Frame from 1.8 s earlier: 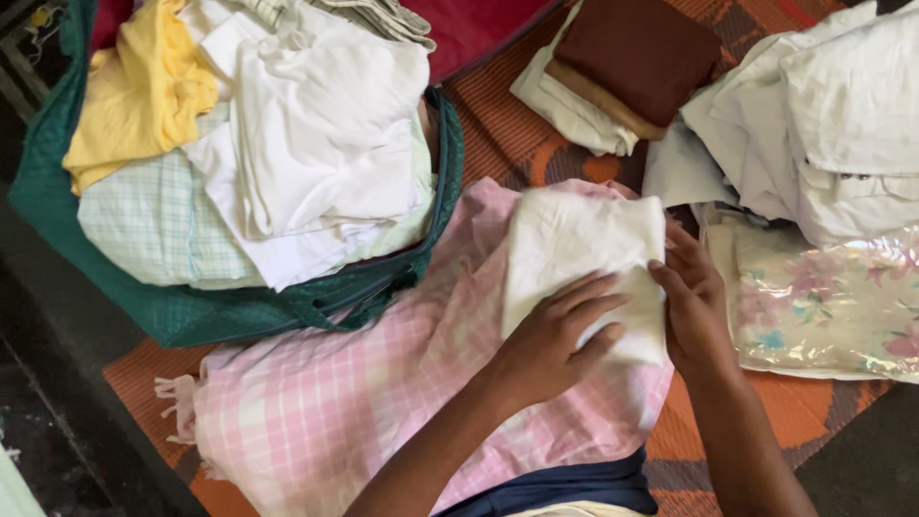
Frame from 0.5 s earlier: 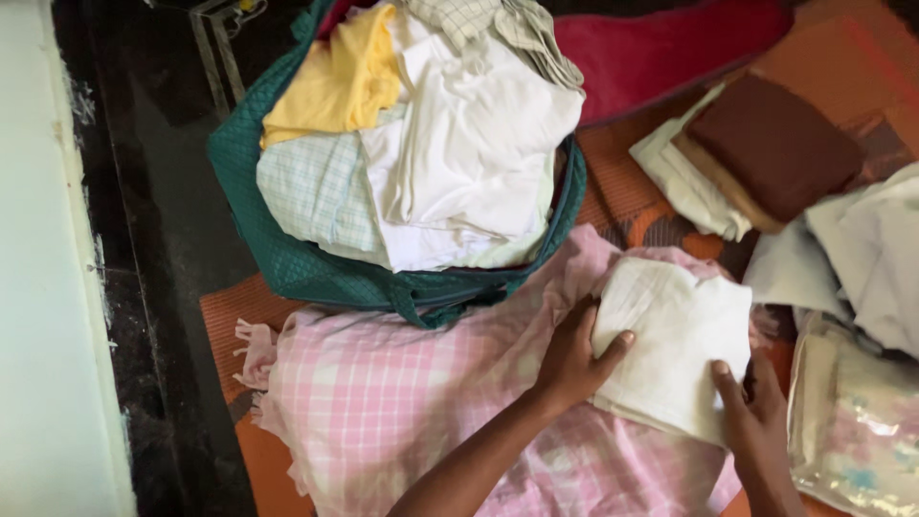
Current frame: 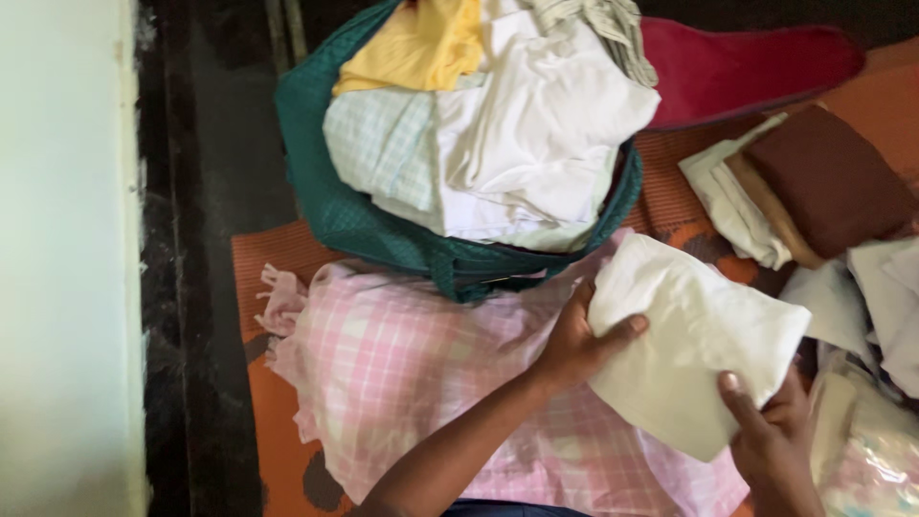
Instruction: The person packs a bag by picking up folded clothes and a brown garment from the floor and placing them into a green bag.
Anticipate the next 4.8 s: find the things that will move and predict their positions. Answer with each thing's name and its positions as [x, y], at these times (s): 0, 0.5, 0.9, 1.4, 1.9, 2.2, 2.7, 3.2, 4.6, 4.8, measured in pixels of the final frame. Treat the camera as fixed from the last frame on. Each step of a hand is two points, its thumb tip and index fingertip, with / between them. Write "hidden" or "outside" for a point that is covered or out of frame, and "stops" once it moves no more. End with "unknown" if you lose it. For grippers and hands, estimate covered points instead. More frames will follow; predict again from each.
folded white cloth: [692, 342] [557, 315] [468, 110] [437, 129] [379, 28] [410, 74] [425, 71] [439, 79] [430, 92] [425, 86]
left hand: [642, 323]/[625, 289] [503, 348]/[482, 281] [406, 160]/[368, 122] [347, 145]/[332, 123] [357, 75]/[346, 68] [353, 57]/[352, 35] [360, 49]/[360, 43] [378, 41]/[360, 43] [377, 64]/[366, 59] [382, 54]/[367, 57]
right hand: [724, 377]/[735, 344] [597, 311]/[602, 291] [495, 141]/[528, 92] [461, 116]/[491, 55] outside [419, 40]/[398, 11] [371, 101]/[377, 52] [367, 117]/[398, 64] [391, 95]/[408, 35] [390, 124]/[403, 43]

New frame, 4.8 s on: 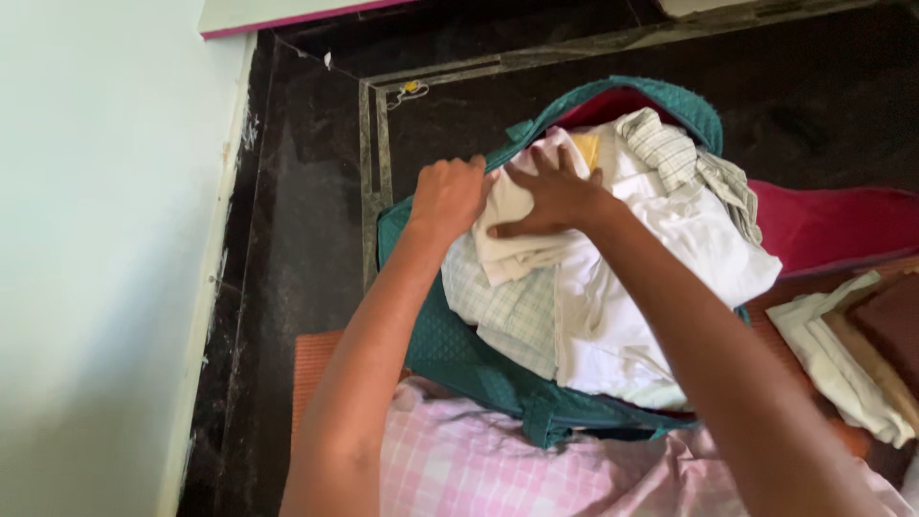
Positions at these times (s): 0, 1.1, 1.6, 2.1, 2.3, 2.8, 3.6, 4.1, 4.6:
folded white cloth: [531, 208] [537, 204] [566, 200] [575, 191] stops
left hand: [492, 175]/[474, 174] [494, 174]/[475, 161] [547, 181]/[550, 161] [561, 186]/[546, 152] [560, 190]/[543, 152] [564, 184]/[544, 147] [565, 183]/[546, 148] [561, 191]/[541, 158] [552, 179]/[526, 157]
right hand: [496, 242]/[509, 163] [496, 264]/[513, 170] [696, 152]/[708, 133] [642, 193]/[657, 154] [640, 160]/[645, 123] [663, 141]/[676, 112] [657, 158]/[671, 139] [589, 168]/[601, 138] [582, 250]/[593, 202]

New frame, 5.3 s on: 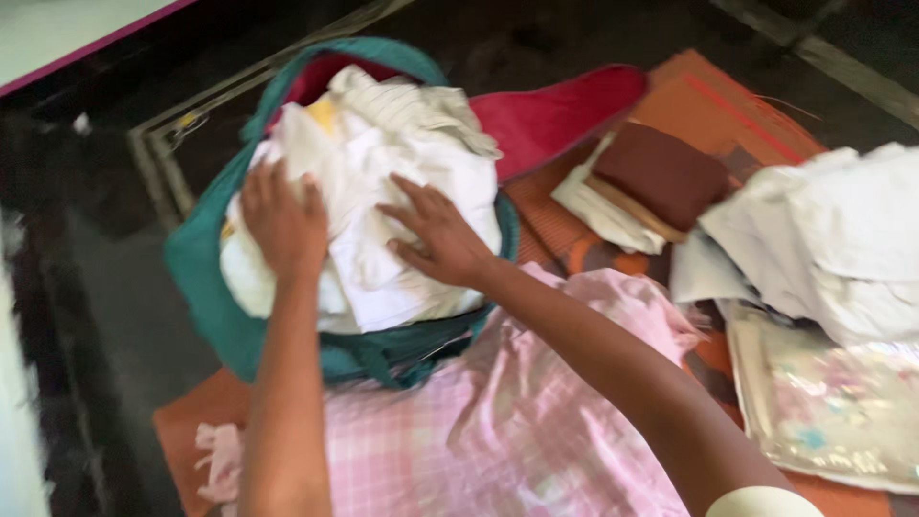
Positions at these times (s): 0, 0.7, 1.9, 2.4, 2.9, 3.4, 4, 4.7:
dark brown garment: [662, 172] [662, 172] [623, 146] [583, 261] [559, 253] [591, 261] [616, 312] [581, 307]
left hand: [311, 182]/[282, 162] [572, 170]/[559, 126] [560, 218]/[551, 199] [504, 250]/[566, 233] [533, 262]/[556, 253] [457, 262]/[478, 247] [613, 338]/[579, 280] [446, 301]/[451, 281]
right hand: [395, 246]/[380, 204] [590, 204]/[596, 170] [659, 143]/[659, 130] [640, 236]/[629, 214] [563, 271]/[574, 211] [704, 227]/[703, 232] [693, 305]/[684, 290] [732, 299]/[721, 277]

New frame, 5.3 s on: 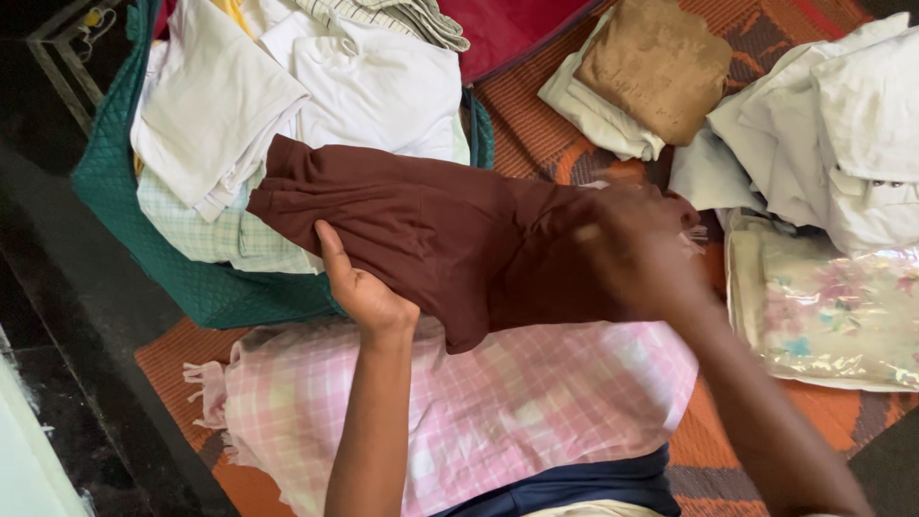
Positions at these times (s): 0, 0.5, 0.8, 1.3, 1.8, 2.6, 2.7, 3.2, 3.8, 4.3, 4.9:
dark brown garment: [481, 244] [476, 243] [474, 242] [469, 242] [471, 241] [608, 258] [604, 258] [584, 265] [555, 259] [551, 260] [660, 257]
left hand: [319, 230]/[332, 184] [299, 226]/[324, 180] [288, 224]/[312, 176] [263, 228]/[286, 177] [303, 219]/[325, 168] [624, 258]/[604, 204] [609, 261]/[589, 209] [522, 292]/[504, 280] [503, 268]/[499, 248] [464, 258]/[459, 237] [615, 261]/[627, 243]
right hand: [589, 238]/[593, 205] [498, 273]/[506, 219] [511, 266]/[508, 238] [520, 252]/[525, 205] [539, 248]/[523, 229] [778, 213]/[790, 182] [664, 220]/[683, 194] [593, 239]/[594, 210] [596, 244]/[609, 192] [534, 267]/[545, 217] [723, 237]/[736, 211]

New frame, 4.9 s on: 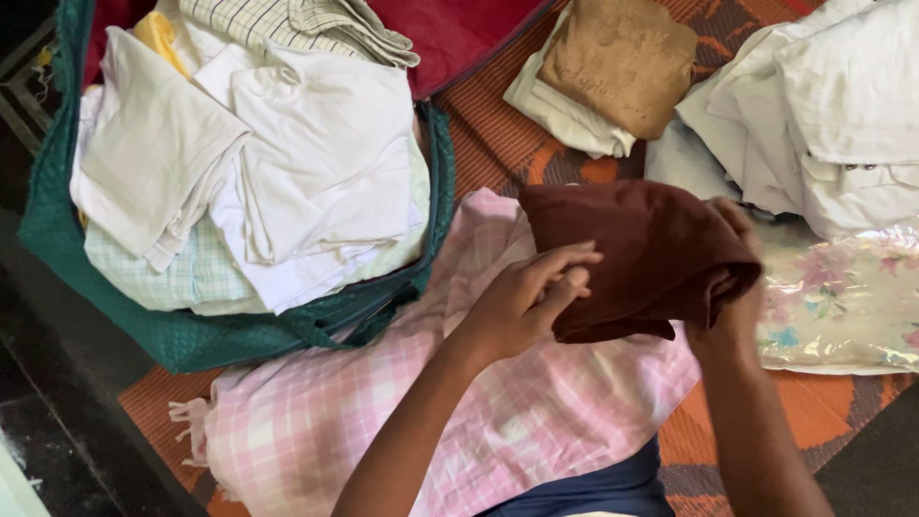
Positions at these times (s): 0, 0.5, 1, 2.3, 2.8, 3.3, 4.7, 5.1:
dark brown garment: [639, 258] [603, 264] [596, 256] [452, 283] [154, 198] [89, 217] [189, 181] [166, 179]
left hand: [586, 276]/[600, 253] [587, 237]/[577, 196] [577, 270]/[539, 220] [422, 305]/[372, 247] [102, 241]/outside [66, 210]/[58, 181] [75, 154]/[58, 153] [91, 204]/[35, 177]
right hand: [700, 235]/[712, 206] [582, 214]/[582, 187] [629, 212]/[620, 202] [505, 311]/[512, 235] [261, 208]/[247, 108] [89, 177]/[19, 143] [107, 204]/[118, 164] [151, 248]/[87, 170]

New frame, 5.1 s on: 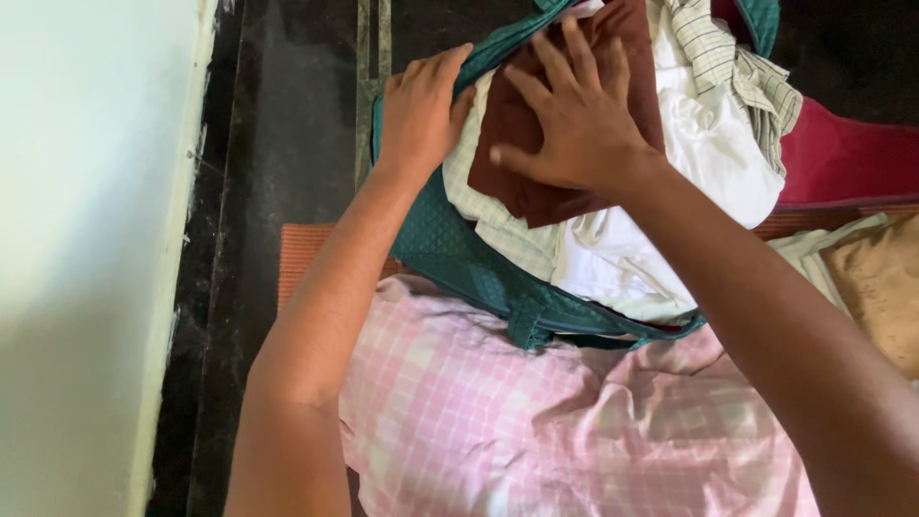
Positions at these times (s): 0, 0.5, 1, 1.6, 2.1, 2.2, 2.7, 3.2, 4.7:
dark brown garment: [567, 122] [569, 129] [573, 107] [576, 108] [584, 129] [580, 128] [651, 154] [620, 226] [603, 273]
left hand: [469, 89]/[465, 45] [471, 105]/[466, 67] [559, 97]/[546, 42] [579, 117]/[573, 70] [563, 121]/[558, 81] [557, 122]/[558, 87] [561, 212]/[559, 170] [563, 313]/[570, 292] [552, 333]/[562, 326]
right hand: [503, 160]/[516, 72] [490, 220]/[495, 100] [560, 172]/[579, 107] [555, 187]/[587, 115] [606, 171]/[651, 129] [600, 157]/[642, 128] [704, 153]/[740, 110] [626, 306]/[621, 261] [574, 327]/[581, 323]

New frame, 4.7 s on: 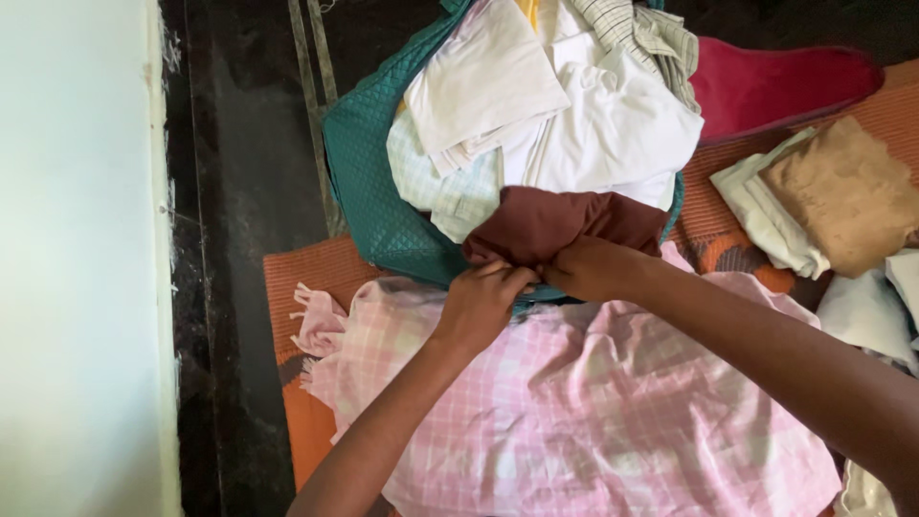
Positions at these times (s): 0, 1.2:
dark brown garment: [567, 227] [570, 195]
left hand: [524, 286]/[532, 278] [451, 249]/[462, 241]
right hand: [549, 282]/[556, 278] [487, 239]/[484, 236]

